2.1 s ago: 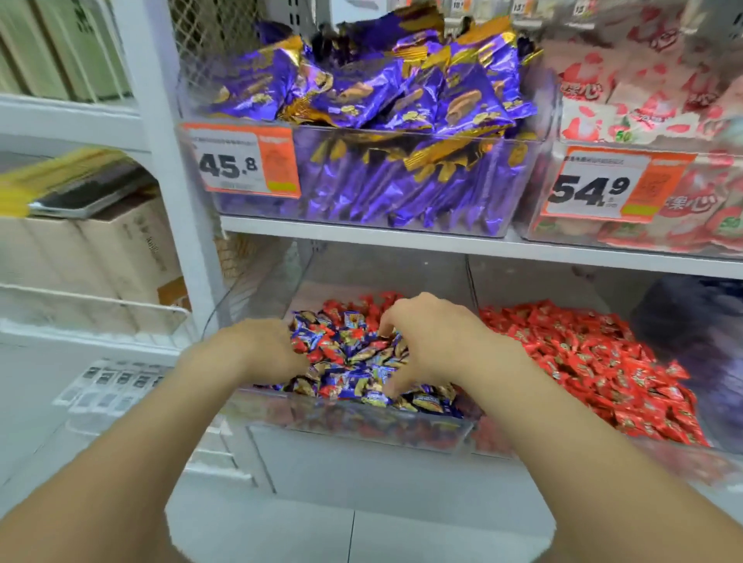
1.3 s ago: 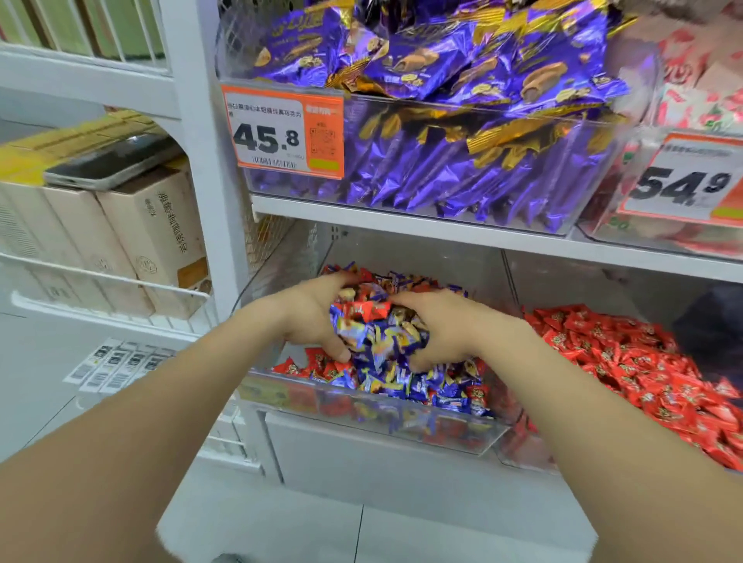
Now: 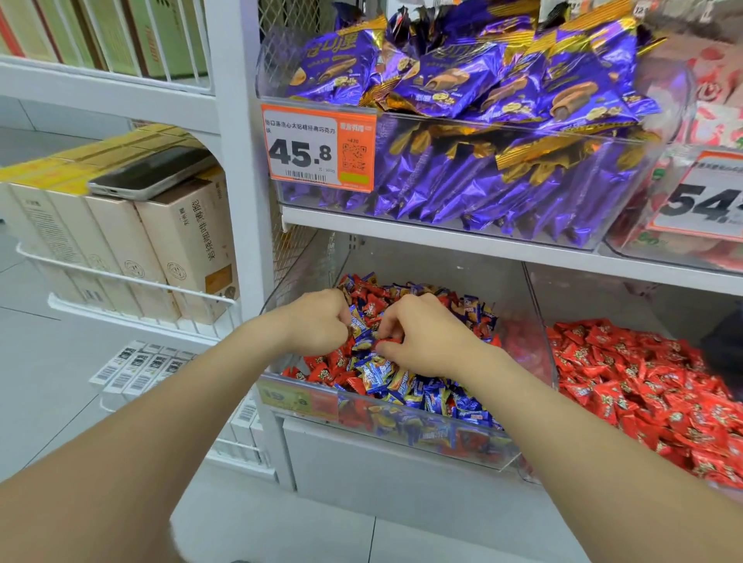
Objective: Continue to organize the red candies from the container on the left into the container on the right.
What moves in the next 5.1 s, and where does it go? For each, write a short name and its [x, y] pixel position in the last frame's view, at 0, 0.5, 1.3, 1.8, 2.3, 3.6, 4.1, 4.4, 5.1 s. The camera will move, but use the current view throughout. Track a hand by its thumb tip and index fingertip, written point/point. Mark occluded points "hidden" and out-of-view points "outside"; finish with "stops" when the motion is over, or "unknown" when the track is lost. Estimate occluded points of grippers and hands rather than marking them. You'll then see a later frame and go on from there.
handful of red wrapped candies: hidden hidden hidden hidden [332, 318] [380, 328] [583, 346] [641, 371] hidden
handful of red wrapped candies: [396, 333] [392, 317] [386, 295] [410, 295] [385, 319] [444, 332] hidden hidden hidden
left hand: [330, 329]/[340, 327] [337, 368]/[322, 348] [324, 321]/[330, 323] [358, 358]/[349, 321] [345, 329]/[335, 324] [430, 304]/[425, 305] [630, 368]/[626, 376] [674, 395]/[653, 363] [427, 344]/[421, 354]
right hand: [376, 349]/[383, 348] [387, 292]/[391, 309] [368, 297]/[387, 306] [380, 289]/[412, 319] [354, 328]/[360, 322] [421, 297]/[416, 324] [610, 391]/[618, 359] [626, 420]/[618, 364] [491, 377]/[463, 371]

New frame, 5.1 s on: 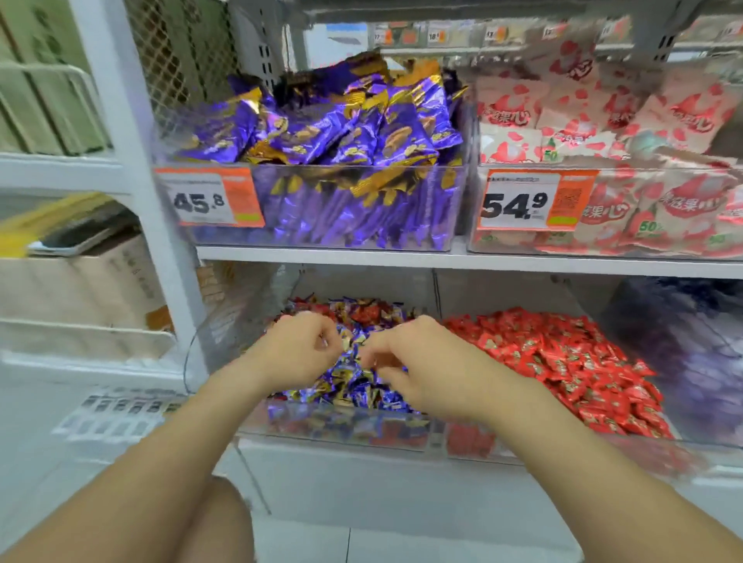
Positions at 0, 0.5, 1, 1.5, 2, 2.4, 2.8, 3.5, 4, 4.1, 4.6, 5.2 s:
handful of red wrapped candies: hidden hidden hidden hidden hidden hidden hidden hidden hidden hidden [338, 329] [319, 363]
left hand: [338, 348]/[334, 358] [274, 402]/[264, 377] [283, 392]/[287, 358] [280, 366]/[292, 342] [277, 328]/[280, 348] [279, 377]/[274, 363] [281, 397]/[276, 372] [283, 377]/[267, 375] [263, 328]/[258, 354] [266, 319]/[260, 350] [286, 353]/[284, 356] [293, 349]/[285, 363]
right hand: [384, 367]/[362, 366] [310, 400]/[274, 375] [325, 336]/[319, 317] [296, 370]/[306, 360] [295, 360]/[294, 363] [293, 379]/[301, 374] [304, 398]/[321, 389] [300, 374]/[316, 377] [299, 402]/[309, 389] [298, 399]/[311, 387] [323, 340]/[324, 341] [294, 398]/[300, 378]

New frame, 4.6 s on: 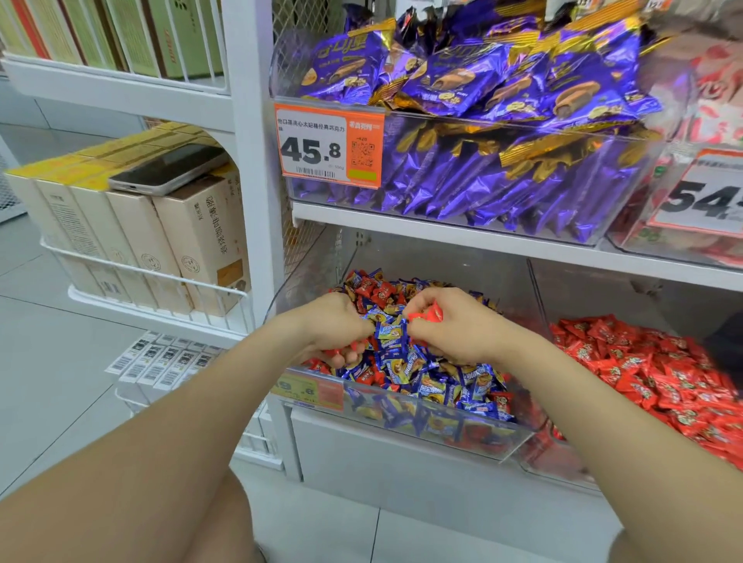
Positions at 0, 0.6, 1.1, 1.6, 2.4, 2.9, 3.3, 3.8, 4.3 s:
handful of red wrapped candies: [342, 351] [346, 342] hidden hidden [414, 328] [447, 333] [470, 343] [565, 339] hidden
handful of red wrapped candies: [426, 315] [399, 348] [408, 330] [430, 319] [489, 335] [508, 306] [572, 302] [679, 337] hidden
left hand: [363, 331]/[361, 334] [372, 328]/[363, 342] [371, 376]/[372, 366] [377, 371]/[372, 368] [427, 307]/[433, 328] [461, 310]/[465, 327] [490, 309]/[490, 336] [567, 311]/[561, 341] [583, 352]/[594, 353]
right hand: [409, 324]/[408, 325] [372, 382]/[376, 360] [398, 342]/[405, 350] [417, 305]/[404, 314] [462, 292]/[453, 299] [470, 310]/[500, 305] [515, 288]/[560, 319] [621, 313]/[649, 333] [675, 363]/[643, 343]

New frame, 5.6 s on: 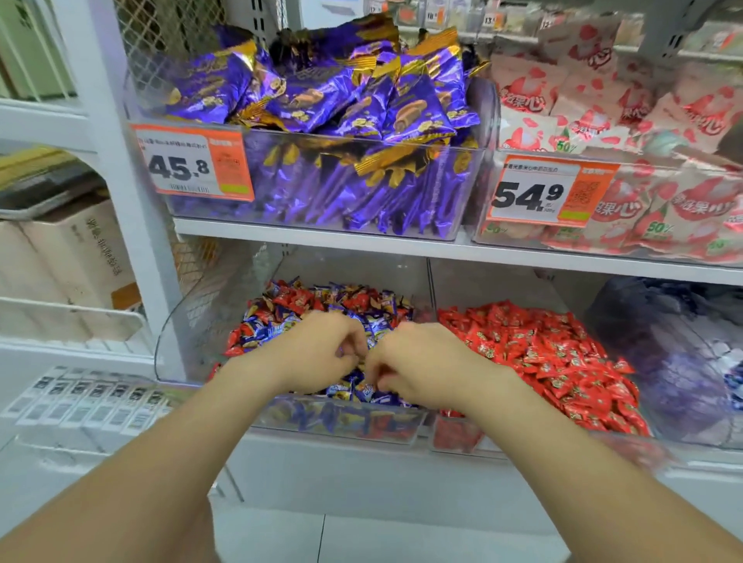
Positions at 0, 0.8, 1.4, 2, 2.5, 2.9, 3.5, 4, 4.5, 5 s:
handful of red wrapped candies: hidden hidden hidden hidden hidden hidden [298, 303] [280, 317] [277, 323] [261, 322]
handful of red wrapped candies: hidden hidden hidden hidden hidden hidden [352, 299] [357, 302] [347, 312] [333, 322]
left hand: [349, 355]/[361, 359] [272, 308]/[266, 317] [307, 272]/[314, 287] [305, 300]/[305, 312] [287, 375]/[312, 307] [297, 350]/[302, 316] [281, 301]/[313, 303] [288, 278]/[307, 316] [285, 278]/[288, 320] [268, 305]/[279, 314]
right hand: [385, 373]/[367, 376] [356, 312]/[362, 300] [344, 276]/[323, 302] [339, 304]/[339, 316] [333, 334]/[315, 305] [329, 334]/[314, 312] [345, 300]/[336, 306] [340, 295]/[333, 299] [330, 315]/[354, 323] [303, 332]/[332, 340]

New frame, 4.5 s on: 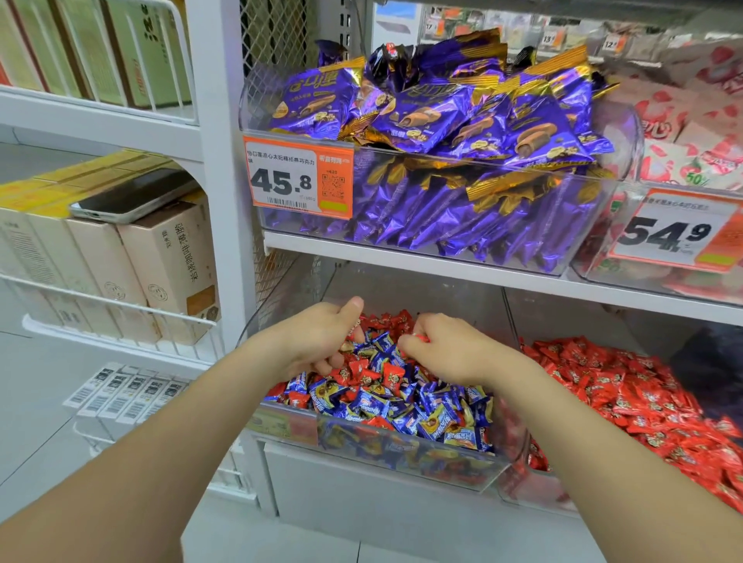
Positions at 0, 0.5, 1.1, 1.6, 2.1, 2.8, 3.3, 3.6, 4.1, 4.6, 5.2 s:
handful of red wrapped candies: [346, 342] [329, 341] [356, 349] [325, 351] [335, 346] [350, 338] [530, 351] [630, 382] hidden hidden hidden
handful of red wrapped candies: [419, 338] [406, 347] [420, 347] [394, 395] [400, 346] [426, 346] [610, 366] hidden hidden hidden hidden
left hand: [358, 296]/[355, 340] [338, 323]/[347, 333] [367, 346]/[342, 360] [342, 322]/[341, 327] [342, 369]/[357, 357] [355, 333]/[357, 339] [532, 345]/[542, 355] [620, 365]/[627, 361] [618, 428]/[607, 371] [509, 368]/[519, 371] [332, 368]/[363, 353]
right hand: [401, 339]/[427, 351] [374, 355]/[402, 367] [388, 345]/[397, 369] [372, 418]/[370, 423] [388, 343]/[400, 355] [421, 325]/[400, 328] [579, 375]/[578, 356] [580, 445]/[572, 378] [636, 414]/[635, 369] [550, 354]/[524, 355] [403, 364]/[385, 346]

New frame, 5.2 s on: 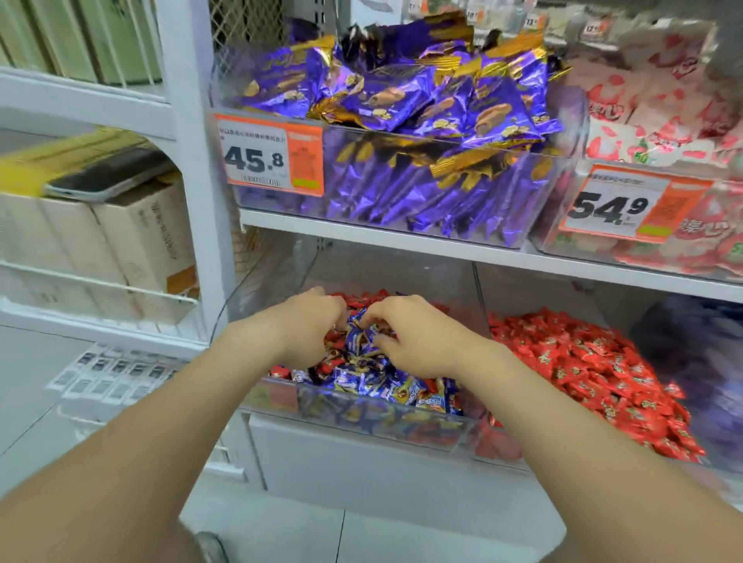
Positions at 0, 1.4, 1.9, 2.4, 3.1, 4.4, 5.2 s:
handful of red wrapped candies: hidden hidden hidden [364, 335] [370, 321] [363, 305] [568, 354]
handful of red wrapped candies: hidden hidden hidden [393, 341] [407, 317] [421, 301] [606, 350]
left hand: [311, 342]/[340, 328] [354, 277]/[364, 291] [365, 303]/[373, 295] [369, 356]/[379, 321] [365, 305]/[376, 315] [382, 319]/[368, 319] [582, 386]/[567, 353]
right hand: [377, 336]/[361, 320] [365, 280]/[359, 296] [368, 302]/[361, 290] [383, 351]/[384, 335] [412, 321]/[410, 330] [430, 302]/[446, 317] [606, 345]/[591, 334]

